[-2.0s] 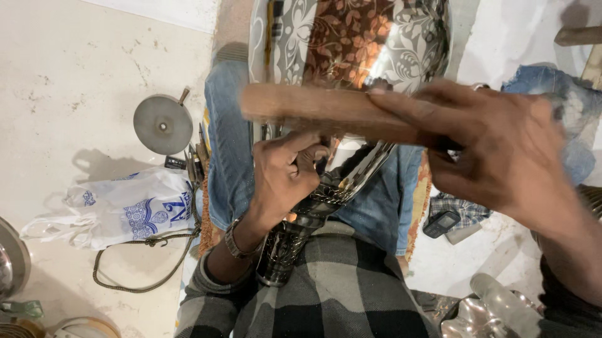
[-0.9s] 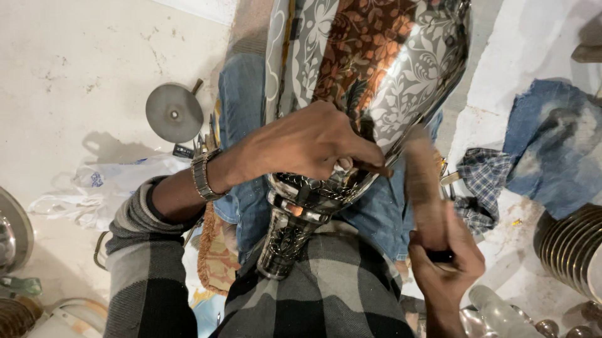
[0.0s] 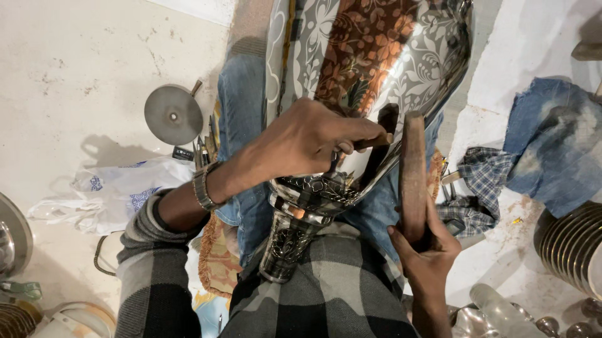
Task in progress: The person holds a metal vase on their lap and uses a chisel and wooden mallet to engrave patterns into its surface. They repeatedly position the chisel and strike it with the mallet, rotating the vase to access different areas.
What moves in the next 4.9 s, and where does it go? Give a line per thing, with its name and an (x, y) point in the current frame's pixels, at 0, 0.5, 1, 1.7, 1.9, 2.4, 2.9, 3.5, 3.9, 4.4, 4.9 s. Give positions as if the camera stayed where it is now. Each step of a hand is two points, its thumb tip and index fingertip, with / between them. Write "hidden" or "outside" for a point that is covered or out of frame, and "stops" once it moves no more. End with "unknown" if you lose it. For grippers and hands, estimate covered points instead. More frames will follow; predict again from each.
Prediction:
wooden mallet stick: (414, 178) (426, 184) (490, 155) (390, 107) (380, 94) (363, 81) (378, 115) (422, 167) (482, 175) (457, 206) (423, 211)
small metal chisel: (371, 143) (367, 145) (361, 146) (333, 129) (326, 124) hidden hidden (368, 138) (378, 141) (382, 156) (382, 167)
left hand: (327, 137)/(373, 133) (332, 143)/(374, 136) (323, 145)/(359, 134) (314, 143)/(331, 122) (309, 144)/(320, 126) (315, 147)/(327, 127) (311, 139)/(310, 124) (327, 141)/(366, 126) (332, 140)/(376, 133) (354, 140)/(392, 154) (373, 155)/(392, 167)
right hand: (392, 231)/(424, 194) (435, 234)/(471, 195) (437, 218)/(470, 184) (457, 157)/(446, 98) (452, 135)/(413, 74) (453, 136)/(396, 89) (449, 138)/(411, 90) (391, 211)/(428, 171) (428, 225)/(457, 196) (419, 232)/(451, 214) (413, 235)/(438, 237)

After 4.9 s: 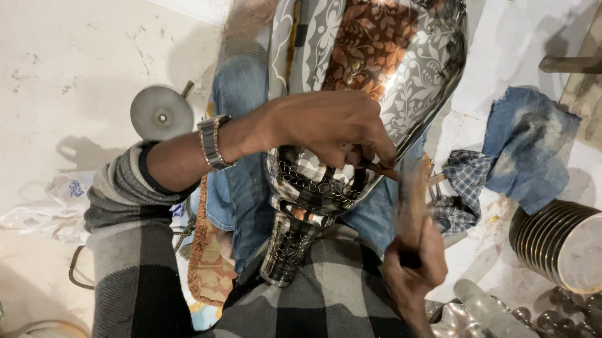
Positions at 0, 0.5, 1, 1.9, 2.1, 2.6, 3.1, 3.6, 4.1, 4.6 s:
wooden mallet stick: (412, 211) (430, 199) (450, 263) (423, 258) (416, 236) (439, 255) (411, 213) (511, 158) (426, 180) (421, 116)
small metal chisel: (378, 169) (388, 168) (375, 191) (371, 195) (373, 195) (375, 181) (374, 172) (370, 138) (372, 149) (345, 123)
left hand: (369, 157)/(387, 168) (373, 146)/(397, 163) (362, 168)/(378, 184) (359, 170)/(369, 180) (364, 167)/(375, 180) (360, 156)/(379, 173) (355, 141)/(381, 156) (329, 137)/(365, 130) (330, 136)/(370, 140) (324, 129)/(349, 111)
right hand: (403, 235)/(427, 236) (384, 225)/(389, 219) (391, 224)/(405, 224) (392, 212)/(396, 214) (387, 218)/(392, 221) (387, 213)/(390, 213) (386, 212)/(386, 218) (437, 202)/(437, 188) (421, 205)/(425, 194) (478, 157)/(475, 149)

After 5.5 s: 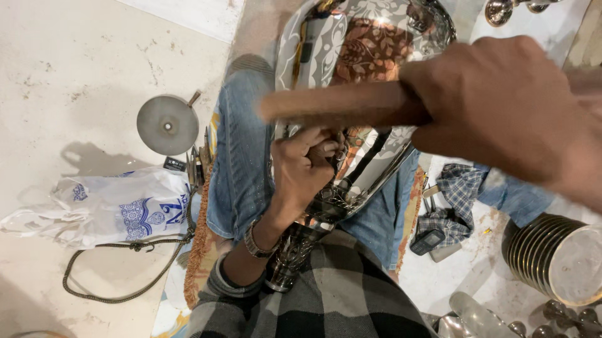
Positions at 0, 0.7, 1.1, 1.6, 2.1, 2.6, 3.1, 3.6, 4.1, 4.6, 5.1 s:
wooden mallet stick: (386, 103) (353, 59) (419, 95) (393, 130) (424, 107) (371, 94) (410, 146) (398, 201) (417, 195) (393, 222) (398, 227)
small metal chisel: hidden (300, 118) (329, 140) (335, 138) (341, 137) (349, 149) (357, 161) (365, 172) (355, 161) (367, 170) (364, 181)
left hand: (322, 140)/(336, 130) (316, 132)/(312, 111) (325, 142)/(329, 120) (315, 148)/(327, 123) (311, 156)/(334, 133) (308, 161)/(319, 140) (313, 158)/(342, 135) (328, 157)/(366, 163) (326, 160)/(367, 155) (343, 155)/(377, 165) (351, 160)/(372, 176)
right hand: (423, 118)/(425, 100) (405, 109)/(407, 86) (411, 156)/(422, 107) (447, 161)/(420, 103) (441, 159)/(439, 96) (423, 161)/(397, 98) (450, 179)/(444, 135) (400, 228)/(414, 214) (415, 235)/(434, 203) (376, 247)/(402, 228) (372, 245)/(392, 234)

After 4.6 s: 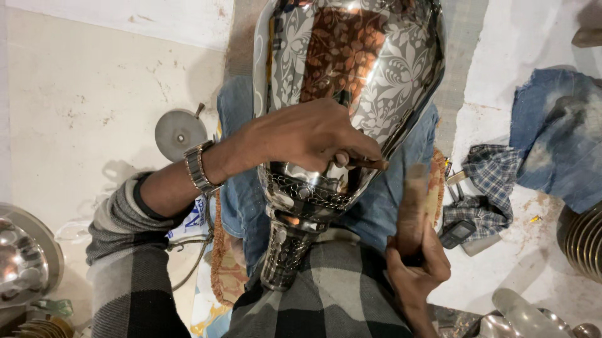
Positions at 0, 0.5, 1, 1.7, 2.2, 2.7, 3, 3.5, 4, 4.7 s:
engraved metal vase: (340, 89) (340, 89) (340, 89) (340, 89) (340, 89) (340, 89) (340, 89) (340, 89) (343, 97) (343, 104)
wooden mallet stick: (412, 214) (419, 219) (407, 197) (420, 181) (409, 80) (372, 118) (354, 84) (436, 41) (434, 144) (423, 162)
small metal chisel: (367, 163) (367, 175) (359, 157) (331, 143) (320, 139) (302, 133) (292, 129) (275, 123) outside (265, 39)
left hand: (340, 150)/(377, 157) (351, 153)/(375, 169) (327, 148)/(369, 153) (311, 142)/(336, 130) (308, 144)/(316, 124) (312, 154)/(317, 135) (313, 151)/(314, 134) (289, 130)/(282, 116) outside outside
right hand: (394, 242)/(421, 220) (392, 239)/(412, 227) (408, 232)/(432, 206) (427, 226)/(442, 178) (436, 147)/(432, 87) (437, 133)/(369, 80) (420, 117)/(354, 62) (437, 111)/(438, 72) (383, 165)/(395, 165) (376, 166)/(388, 171)

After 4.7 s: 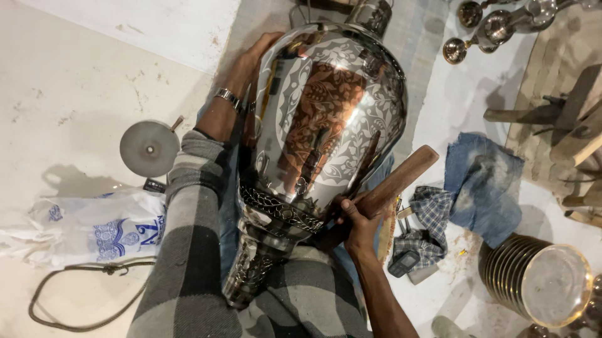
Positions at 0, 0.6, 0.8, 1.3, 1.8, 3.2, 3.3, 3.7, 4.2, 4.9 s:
engraved metal vase: (322, 136) (314, 131) (315, 135) (325, 117) (345, 102) (336, 119) (333, 119) (315, 108) (321, 121) (321, 121)
wooden mallet stick: (381, 195) (372, 203) (362, 195) (374, 168) (384, 141) (365, 161) (368, 165) (370, 175) (366, 205) (335, 146)
small metal chisel: (252, 71) (237, 96) (233, 121) (248, 90) (262, 60) (225, 123) (224, 133) (228, 146) (301, 138) (305, 155)
left hand: (292, 18)/(304, 24) (241, 82)/(240, 77) (233, 117)/(234, 122) (250, 86)/(252, 92) (270, 54)/(259, 59) (231, 110)/(235, 104) (229, 120)/(235, 118) (235, 146)/(240, 138) (304, 149)/(302, 128) (292, 155)/(298, 140)
right hand: (341, 196)/(350, 202) (337, 210)/(343, 214) (328, 212)/(339, 208) (339, 171)/(348, 165) (346, 137)/(349, 134) (327, 169)/(340, 161) (330, 173)/(342, 168) (339, 174)/(341, 180) (322, 217)/(339, 206) (359, 191)/(365, 185)

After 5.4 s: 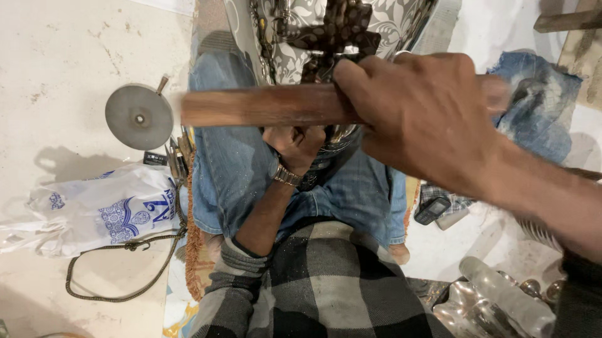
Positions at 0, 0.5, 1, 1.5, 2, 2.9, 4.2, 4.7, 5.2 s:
wooden mallet stick: (315, 105) (386, 75) (386, 148) (405, 175) (362, 100) (391, 88) (445, 118) (385, 145) (387, 172)
small metal chisel: (328, 100) (340, 96) (362, 118) (357, 122) (343, 117) (315, 107) (357, 115) (354, 131) (347, 140)
left hand: (313, 113)/(306, 118) (313, 103)/(335, 95) (329, 97)/(354, 107) (337, 98)/(357, 107) (299, 113)/(302, 112) (304, 103)/(305, 92) (320, 103)/(338, 114) (325, 104)/(365, 120) (322, 117)/(354, 129)
right hand: (365, 102)/(361, 88) (412, 142)/(424, 118) (362, 183)/(372, 176) (383, 183)/(387, 168) (414, 127)/(427, 112) (387, 151)/(398, 133) (384, 172)/(399, 148) (344, 184)/(356, 176) (352, 177)/(365, 179)

